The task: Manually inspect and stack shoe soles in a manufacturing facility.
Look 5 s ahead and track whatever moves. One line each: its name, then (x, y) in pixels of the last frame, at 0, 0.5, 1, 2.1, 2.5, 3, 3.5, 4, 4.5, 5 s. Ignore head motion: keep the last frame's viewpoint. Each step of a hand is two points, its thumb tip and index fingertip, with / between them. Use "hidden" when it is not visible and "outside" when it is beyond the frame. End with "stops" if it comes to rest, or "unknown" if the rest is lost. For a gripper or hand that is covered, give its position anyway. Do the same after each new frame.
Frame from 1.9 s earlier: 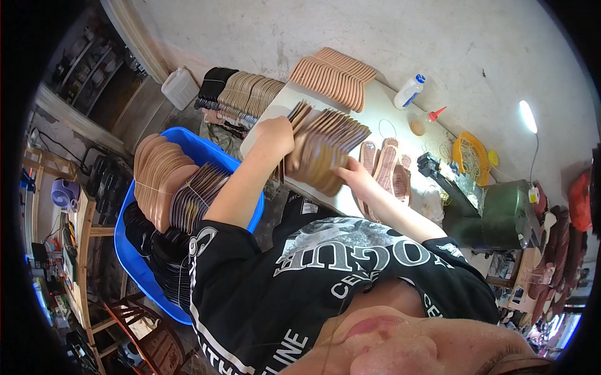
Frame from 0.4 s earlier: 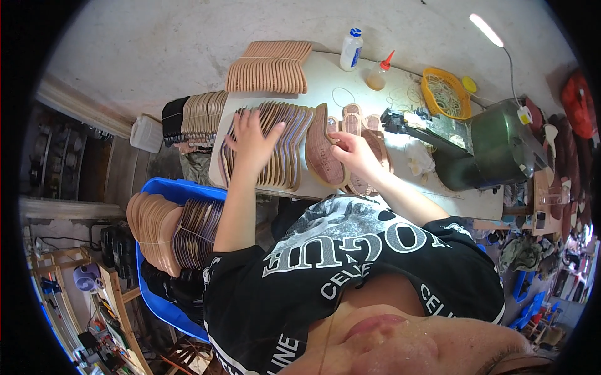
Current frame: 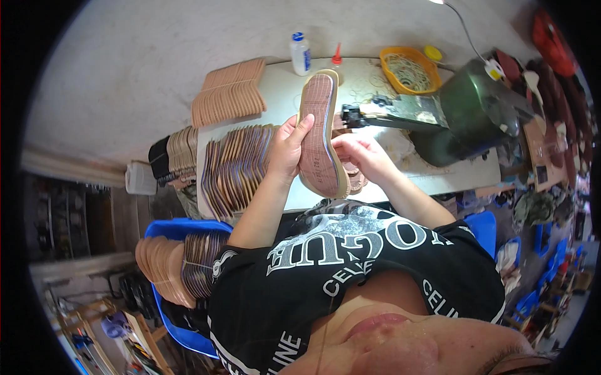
pink insole with tan edging: (319, 133) (359, 125) (326, 141) (318, 149) (345, 129) (360, 121) (360, 119) (363, 117) (350, 110) (345, 106)
left hand: (310, 117)/(318, 118) (360, 130)/(356, 125) (328, 110)/(321, 103) (309, 119)/(308, 108) (335, 98)/(336, 92) (359, 95)/(358, 93) (358, 93)/(357, 92) (361, 91)/(359, 92) (357, 97)/(349, 74) (354, 106)/(350, 105)
right hand: (342, 146)/(328, 142) (368, 152)/(362, 154) (344, 179)/(334, 175) (337, 195)/(330, 201) (354, 174)/(342, 173) (365, 157)/(352, 155) (367, 158)/(354, 153) (370, 151)/(356, 148) (368, 124)/(351, 124) (370, 113)/(351, 119)

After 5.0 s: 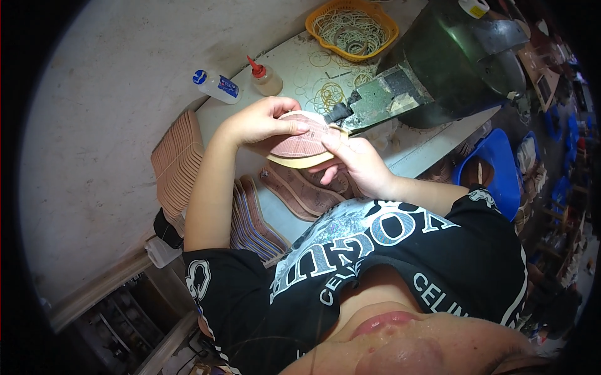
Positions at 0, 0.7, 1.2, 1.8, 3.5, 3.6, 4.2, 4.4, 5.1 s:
pink insole with tan edging: (296, 139) (326, 175) (340, 162) (321, 140) (317, 192) (319, 193) (329, 141) (323, 180) (325, 236)
left hand: (307, 132)/(302, 127) (318, 136)/(317, 151) (326, 147)/(318, 155) (291, 110)/(282, 131) (321, 141)/(323, 156) (320, 139)/(323, 155) (298, 101)/(292, 129) (297, 136)/(301, 144) (302, 200)/(334, 200)
right hand: (329, 138)/(311, 151) (329, 143)/(319, 144) (339, 145)/(338, 150) (345, 173)/(337, 180) (331, 142)/(324, 148) (332, 143)/(325, 148) (343, 144)/(334, 150) (339, 208)/(330, 199) (344, 236)/(343, 228)

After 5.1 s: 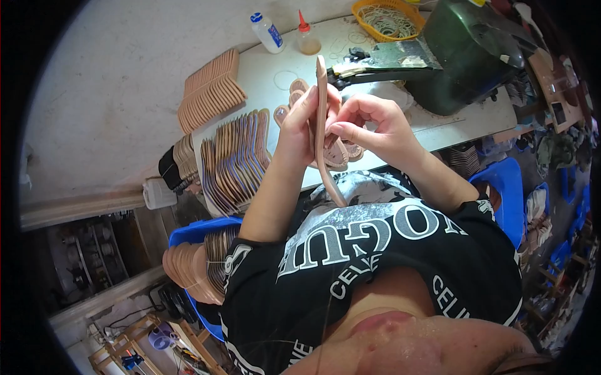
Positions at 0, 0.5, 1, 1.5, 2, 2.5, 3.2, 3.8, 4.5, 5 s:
pink insole with tan edging: (321, 129) (310, 118) (331, 124) (300, 117) (301, 132) (298, 142) (284, 139) (284, 138) (282, 152) (292, 151)
left hand: (311, 87)/(338, 98) (291, 85)/(308, 85) (303, 104)/(344, 96) (354, 152)/(336, 101) (331, 175)/(327, 131) (334, 185)/(325, 149) (329, 176)/(318, 147) (337, 173)/(333, 142) (336, 188)/(333, 153) (340, 177)/(326, 136)
right hand: (339, 129)/(340, 127) (329, 141)/(330, 134) (353, 108)/(347, 93) (371, 106)/(353, 94) (347, 147)/(335, 138) (345, 165)/(328, 154) (360, 154)/(331, 136) (353, 141)/(322, 128) (352, 144)/(325, 124) (343, 135)/(322, 111)

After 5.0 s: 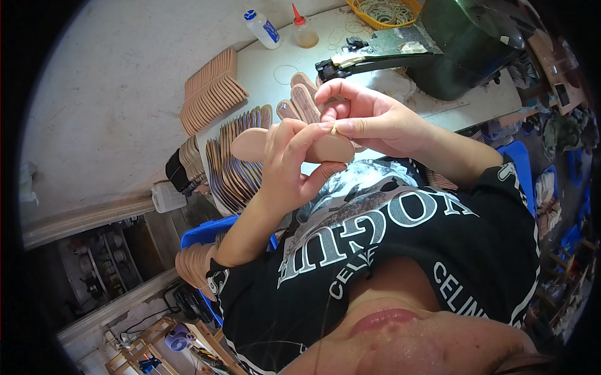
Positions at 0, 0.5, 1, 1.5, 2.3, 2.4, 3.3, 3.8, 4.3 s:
pink insole with tan edging: (293, 145) (291, 148) (296, 144) (289, 133) (296, 129) (296, 129) (292, 124) (285, 118) (298, 103)
left hand: (343, 168)/(326, 127) (346, 171)/(327, 134) (350, 171)/(338, 143) (340, 141)/(338, 121) (345, 129)/(345, 112) (345, 129)/(345, 111) (336, 126)/(340, 116) (336, 131)/(341, 135) (313, 123)/(326, 115)
right hand: (342, 125)/(319, 103) (340, 134)/(326, 128) (356, 148)/(332, 134) (365, 135)/(362, 107) (367, 125)/(365, 102) (368, 124)/(366, 98) (359, 125)/(363, 91) (356, 133)/(334, 96) (372, 122)/(350, 82)

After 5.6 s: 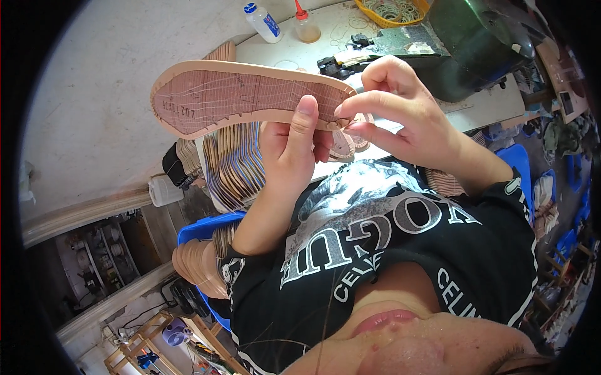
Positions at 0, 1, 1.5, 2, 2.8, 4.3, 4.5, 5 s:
pink insole with tan edging: (254, 96) (243, 99) (243, 99) (247, 113) (248, 118) (316, 139) (309, 107) (311, 90)
left hand: (307, 98)/(328, 105) (297, 100)/(323, 115) (294, 101)/(325, 122) (290, 108)/(321, 116) (283, 112)/(315, 114) (315, 120)/(320, 108) (312, 95)/(312, 101) (324, 67)/(313, 77)
right hand: (360, 128)/(350, 113) (349, 134)/(349, 122) (351, 131)/(345, 118) (333, 117)/(300, 77) (343, 128)/(302, 69) (347, 112)/(323, 83) (339, 105)/(321, 92) (329, 78)/(315, 92)

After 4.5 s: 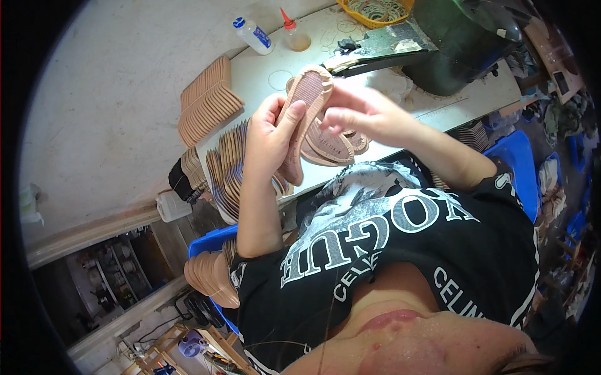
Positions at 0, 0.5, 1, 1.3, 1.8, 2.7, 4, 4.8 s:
pink insole with tan edging: (302, 117) (303, 99) (339, 106) (320, 106) (294, 159) (300, 129) hidden (324, 130)
pink insole with tan edging: hidden hidden hidden hidden hidden hidden (309, 91) (332, 75)
left hand: (303, 105)/(304, 110) (314, 75)/(305, 86) (326, 65)/(324, 83) (296, 84)/(310, 92) (262, 135)/(292, 147) (274, 159)/(269, 158) (322, 85)/(313, 76) (317, 47)/(307, 53)
right hand: (329, 113)/(312, 102) (319, 86)/(308, 101) (340, 74)/(330, 91) (324, 122)/(320, 122) (334, 226)/(336, 187) (332, 170)/(321, 151) (332, 101)/(328, 105) (358, 100)/(346, 95)

